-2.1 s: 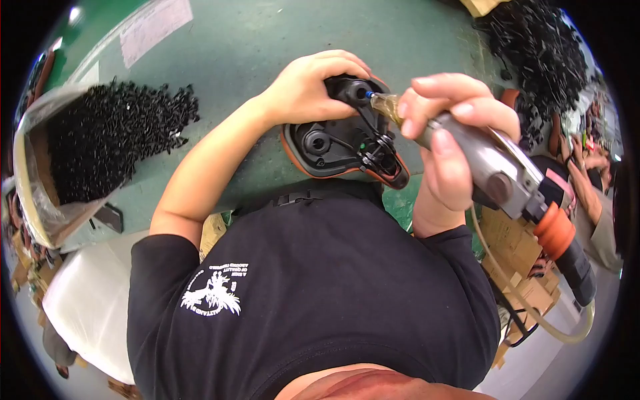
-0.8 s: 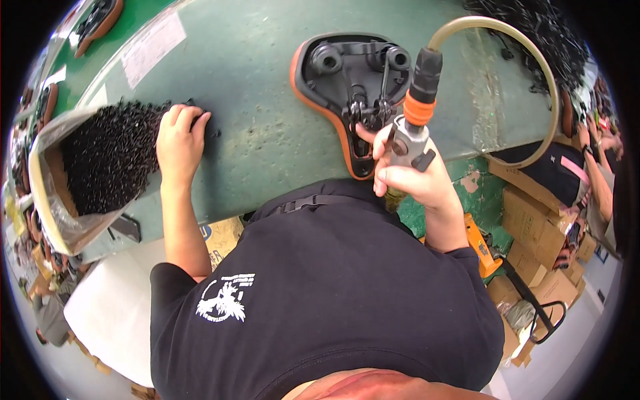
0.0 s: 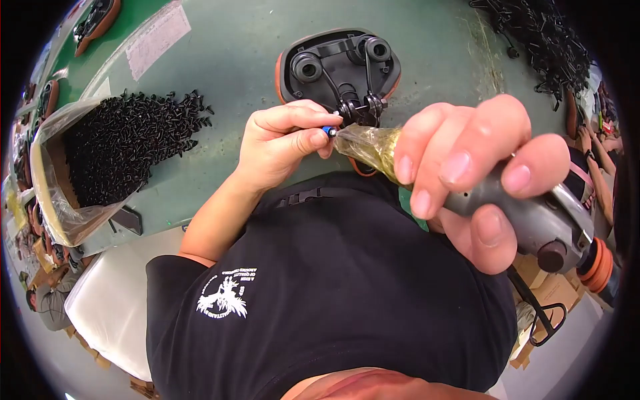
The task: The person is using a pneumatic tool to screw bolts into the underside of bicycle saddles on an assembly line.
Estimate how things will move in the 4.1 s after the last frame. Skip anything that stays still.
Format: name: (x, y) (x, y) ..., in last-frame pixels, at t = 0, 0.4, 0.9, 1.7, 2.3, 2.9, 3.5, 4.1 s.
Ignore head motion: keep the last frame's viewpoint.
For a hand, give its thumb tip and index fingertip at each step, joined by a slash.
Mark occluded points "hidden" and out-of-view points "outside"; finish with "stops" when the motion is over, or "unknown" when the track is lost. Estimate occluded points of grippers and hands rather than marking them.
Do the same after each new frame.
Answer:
pneumatic screwdriver with orange collar: (505, 205) (523, 206) (522, 197) (522, 178) (517, 162) (373, 101) (377, 133) (507, 195)
black and brown bicycle saddle: (340, 80) (340, 80) (340, 80) (349, 86) (346, 88) (336, 91) (336, 101) (338, 100)
small black screw: (320, 130) (331, 124) (330, 128) (377, 86) (358, 70) hidden hidden hidden
left hand: (320, 136)/(333, 118) (331, 138)/(341, 116) (332, 146)/(340, 119) (322, 77)/(308, 50) (328, 74)/(301, 48) (332, 74)/(315, 54) (319, 113)/(297, 83) (260, 101)/(266, 87)
right hand: (487, 227)/(530, 178) (498, 224)/(547, 187) (494, 208)/(537, 161) (510, 181)/(552, 148) (483, 154)/(541, 81) (303, 88)/(301, 52) (353, 128)/(316, 62) (489, 213)/(537, 162)

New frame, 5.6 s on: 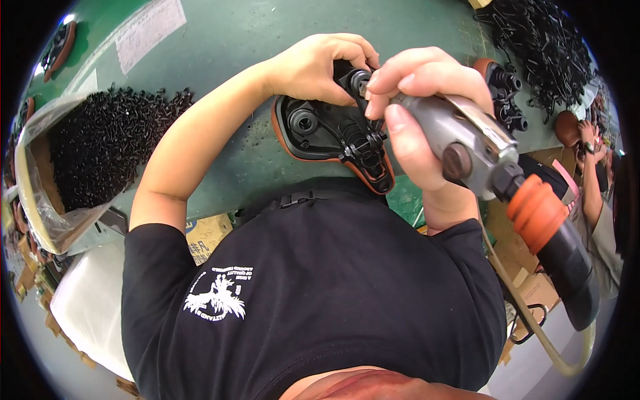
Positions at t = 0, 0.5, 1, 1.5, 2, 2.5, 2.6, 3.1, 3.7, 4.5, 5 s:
pneumatic screwdriver with orange collar: (455, 140) (450, 104) (508, 147) (456, 117) (444, 168) (506, 245) (502, 257) (498, 255) (435, 184) (348, 190) (339, 130)
black and brown bicycle saddle: (335, 125) (338, 127) (130, 10) (124, 13) (109, 19) hidden hidden hidden hidden hidden hidden
black and brown bicycle saddle: (502, 92) (502, 92) (502, 92) (441, 76) (340, 99) (340, 99) (340, 99) (340, 99) (344, 109) stops
small black screw: hidden hidden hidden hidden hidden hidden (317, 149) (328, 145) (275, 117) hidden hidden
left hand: (346, 97)/(356, 80) (351, 94)/(355, 73) (109, 29)/(101, 38) (203, 114)/(196, 111) (219, 130)/(211, 127) (277, 133)/(286, 118) (299, 145)/(312, 138) (326, 163)/(337, 138) (313, 96)/(301, 69) (312, 91)/(295, 62) (320, 99)/(304, 74)
right hand: (388, 105)/(404, 80) (382, 82)/(394, 50) (486, 130)/(492, 127) (428, 126)/(431, 114) (416, 188)/(415, 166) (481, 253)/(519, 233) (477, 266)/(519, 247) (455, 259)/(500, 246) (395, 157)/(419, 124) (334, 167)/(337, 136) (295, 109)/(307, 81)

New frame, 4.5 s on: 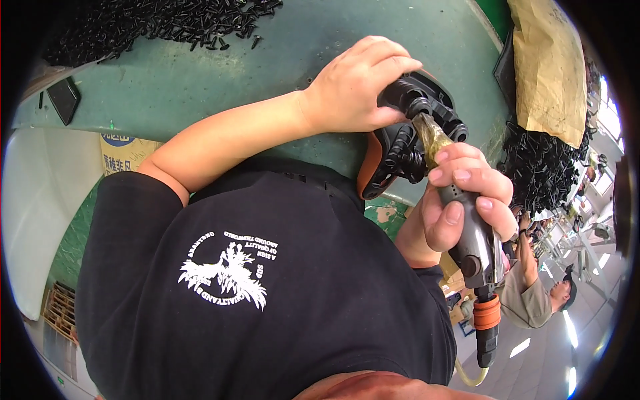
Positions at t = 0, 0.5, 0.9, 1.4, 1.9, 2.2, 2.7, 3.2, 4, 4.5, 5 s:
pneumatic screwdriver with orange collar: (470, 235) (489, 196) (497, 268) (509, 283) (505, 308) (501, 302) (507, 286) (511, 259) (501, 198) (501, 256) (480, 183)
black and brown bicycle saddle: (405, 135) (401, 134) (400, 124) (400, 124) (400, 124) (400, 124) (377, 129) (371, 133) (358, 133) (350, 56) hidden
small black screw: hidden hidden hidden hidden (427, 183) (427, 178) (518, 228) hidden hidden hidden hidden
left hand: (398, 100)/(416, 73) (395, 110)/(406, 84) (346, 107)/(346, 78) (294, 39)/(292, 36) (421, 179)/(434, 174) (424, 176)/(430, 175) (404, 112)/(441, 98) (408, 123)/(432, 114) (411, 122)/(427, 113) (396, 35)/(425, 20) outside
right hand: (454, 207)/(493, 204) (455, 145)/(490, 148) (478, 259)/(521, 249) (495, 282)/(528, 278) (483, 309)/(512, 309) (479, 301)/(509, 298) (492, 263)/(527, 273) (503, 232)/(529, 234) (482, 155)/(501, 160) (494, 230)/(519, 233) (467, 159)/(487, 158)

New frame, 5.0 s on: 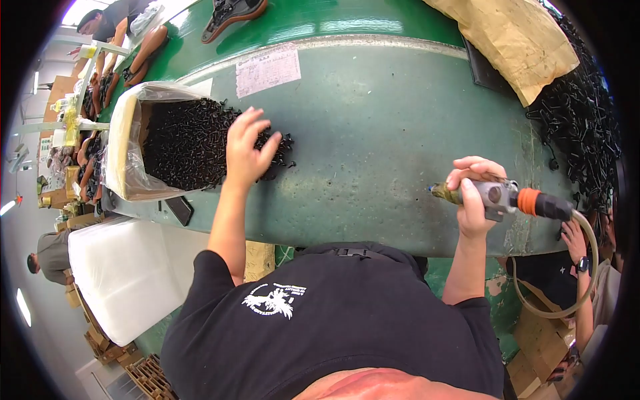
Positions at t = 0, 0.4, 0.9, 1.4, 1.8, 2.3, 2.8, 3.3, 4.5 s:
pneumatic screwdriver with orange collar: (488, 195) (441, 176) (440, 186) (446, 186) (443, 180) (450, 177) (432, 184) (412, 159) (440, 159)
left hand: (275, 136)/(265, 123) (288, 145)/(274, 126) (265, 129)/(252, 121) (254, 125)/(243, 121) (277, 132)/(262, 126) (330, 185)/(322, 179) (327, 188)/(322, 181) (328, 193)/(325, 183) (351, 132)/(347, 131)
right hand: (465, 182)/(477, 167) (410, 169)/(418, 153) (409, 173)/(419, 157) (415, 173)/(426, 158) (414, 167)/(423, 153) (420, 163)/(426, 155) (403, 170)/(413, 164) (388, 155)/(398, 144) (420, 160)/(427, 158)

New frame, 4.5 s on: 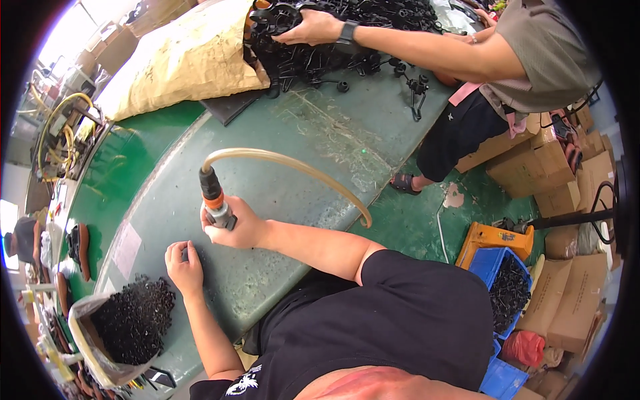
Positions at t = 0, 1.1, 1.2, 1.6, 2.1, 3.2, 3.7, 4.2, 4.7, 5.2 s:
pneumatic screwdriver with orange collar: (220, 213) (203, 238) (204, 240) (214, 250) (227, 233) (214, 245) (224, 232) (223, 234) (229, 218) (330, 183)
left hand: (188, 245)/(185, 247) (201, 238)/(196, 235) (201, 238)/(196, 236) (201, 239)/(196, 237) (203, 241)/(197, 240) (204, 244)/(197, 241) (205, 243)/(198, 240) (205, 243)/(198, 242) (205, 243)/(197, 241) (171, 278)/(160, 275)
right hand: (208, 229)/(208, 224) (200, 250)/(176, 226) (198, 250)/(173, 225) (206, 260)/(198, 251) (212, 245)/(204, 232) (206, 255)/(197, 245) (211, 242)/(201, 231) (208, 248)/(204, 237) (213, 235)/(206, 221) (315, 205)/(322, 188)

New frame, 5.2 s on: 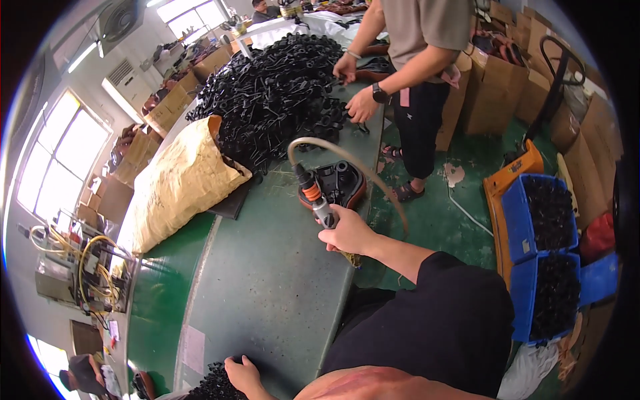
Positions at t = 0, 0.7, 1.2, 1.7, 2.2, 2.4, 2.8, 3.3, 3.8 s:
pneumatic screwdriver with orange collar: (324, 214) (311, 231) (309, 303) (257, 284) (247, 303) (240, 298) (264, 304) (278, 300) (278, 284)
black and brown bicycle saddle: (337, 187) (328, 197) (279, 302) (282, 307) (270, 305) (270, 305) (270, 305) (270, 305) (269, 311)
left hand: (241, 358)/(230, 359) (237, 358)/(235, 357) (281, 328)/(252, 314) (272, 315)/(251, 310) (255, 362)/(246, 362) (247, 363)/(244, 363) (277, 348)/(274, 340) (272, 342)/(263, 328) (268, 321)/(253, 314)
right hand: (322, 235)/(321, 221) (311, 249)/(310, 240) (326, 318)/(312, 314) (265, 276)/(232, 275) (257, 300)/(224, 293) (248, 310)/(226, 298) (258, 338)/(236, 325) (265, 336)/(248, 322) (260, 311)/(246, 299)

